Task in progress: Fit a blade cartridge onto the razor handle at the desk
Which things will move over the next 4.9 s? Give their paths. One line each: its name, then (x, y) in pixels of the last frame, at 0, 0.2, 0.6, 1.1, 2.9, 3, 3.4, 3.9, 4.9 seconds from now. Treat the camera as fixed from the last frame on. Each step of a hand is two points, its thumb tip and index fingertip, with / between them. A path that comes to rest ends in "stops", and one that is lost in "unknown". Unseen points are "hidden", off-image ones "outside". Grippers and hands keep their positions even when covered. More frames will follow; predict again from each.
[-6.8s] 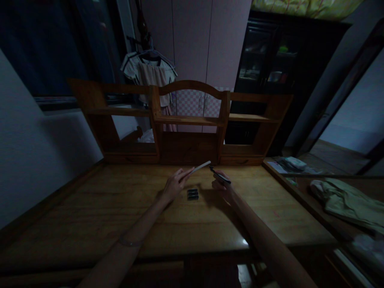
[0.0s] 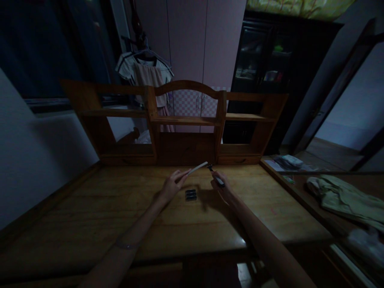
right hand: (215, 173)/(218, 181) (215, 173)/(218, 182) (214, 174)/(218, 181) (213, 175)/(217, 182) (208, 178)/(211, 181) (207, 178)/(211, 182) unknown

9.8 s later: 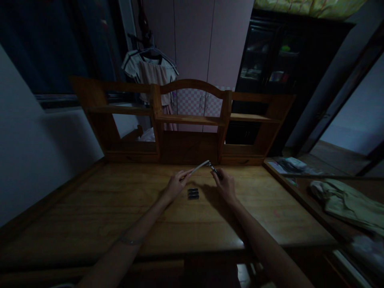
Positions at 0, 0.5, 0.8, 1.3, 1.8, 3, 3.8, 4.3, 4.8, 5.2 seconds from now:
white toothbrush with dark bristles: (194, 170) (170, 179) (162, 188) (148, 193) stops
black and silver razor handle: (215, 174) (215, 170) (214, 169) (214, 169) (214, 170) hidden (206, 181) stops
black blade cartridge: (193, 198) (193, 198) (193, 198) (195, 193) (195, 193) (192, 174) (195, 182) stops
left hand: (189, 175)/(193, 169) (170, 178)/(170, 182) (163, 184)/(163, 186) (196, 196)/(196, 190) (195, 196)/(196, 189) (193, 176)/(193, 175) (194, 180)/(198, 176) stops

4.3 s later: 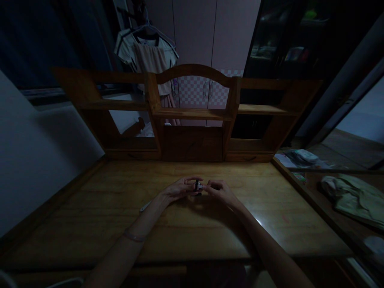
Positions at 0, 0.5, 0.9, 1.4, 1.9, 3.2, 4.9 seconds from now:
black and silver razor handle: (209, 188) (209, 187) (209, 188) (209, 187) (208, 187) (211, 177) (311, 201)
black blade cartridge: (197, 186) (197, 186) (197, 185) (199, 184) (198, 183) (200, 171) (300, 191)
left hand: (197, 187)/(201, 179) (196, 187)/(200, 180) (197, 187)/(201, 180) (198, 182)/(201, 178) (198, 183)/(200, 179) (190, 171)/(193, 169) unknown
right hand: (205, 186)/(209, 194) (206, 185)/(209, 193) (206, 186)/(209, 194) (206, 185)/(206, 191) (206, 186)/(206, 190) (211, 180)/(207, 176) (306, 199)/(303, 196)

